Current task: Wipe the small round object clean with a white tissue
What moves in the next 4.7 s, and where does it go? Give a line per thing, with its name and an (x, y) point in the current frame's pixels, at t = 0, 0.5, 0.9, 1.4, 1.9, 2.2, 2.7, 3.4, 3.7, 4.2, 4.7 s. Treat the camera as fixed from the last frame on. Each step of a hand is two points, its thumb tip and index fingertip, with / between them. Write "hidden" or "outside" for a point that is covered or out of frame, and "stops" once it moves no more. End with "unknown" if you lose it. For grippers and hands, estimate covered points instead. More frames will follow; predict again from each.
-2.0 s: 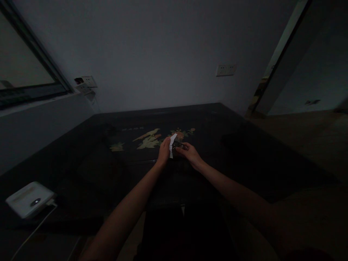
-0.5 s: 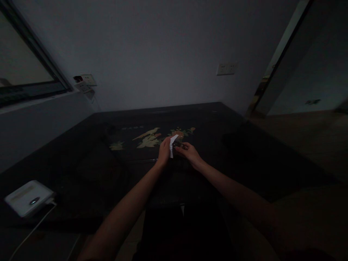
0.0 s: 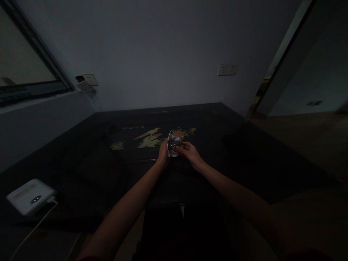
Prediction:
white tissue: (171, 143) (176, 143) (175, 143) (172, 143) (172, 143) (179, 143) (173, 143) stops
left hand: (168, 137)/(173, 140) (173, 139)/(177, 138) (173, 138)/(177, 138) (170, 137)/(175, 141) (171, 137)/(175, 139) (175, 140)/(179, 139) (171, 137)/(175, 138) (169, 138)/(174, 140) (172, 138)/(176, 139) (172, 138)/(175, 138) (169, 136)/(173, 142)

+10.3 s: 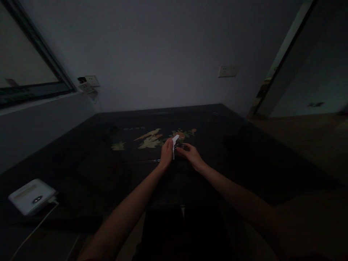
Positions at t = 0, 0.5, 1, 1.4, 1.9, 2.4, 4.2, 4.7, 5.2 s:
right hand: (176, 149)/(179, 145) (176, 149)/(178, 145) (178, 146)/(176, 147) (177, 146)/(178, 144) (177, 148)/(178, 147) (176, 149)/(176, 149) (185, 140)/(183, 143) (178, 147)/(177, 147) (178, 147)/(178, 148)

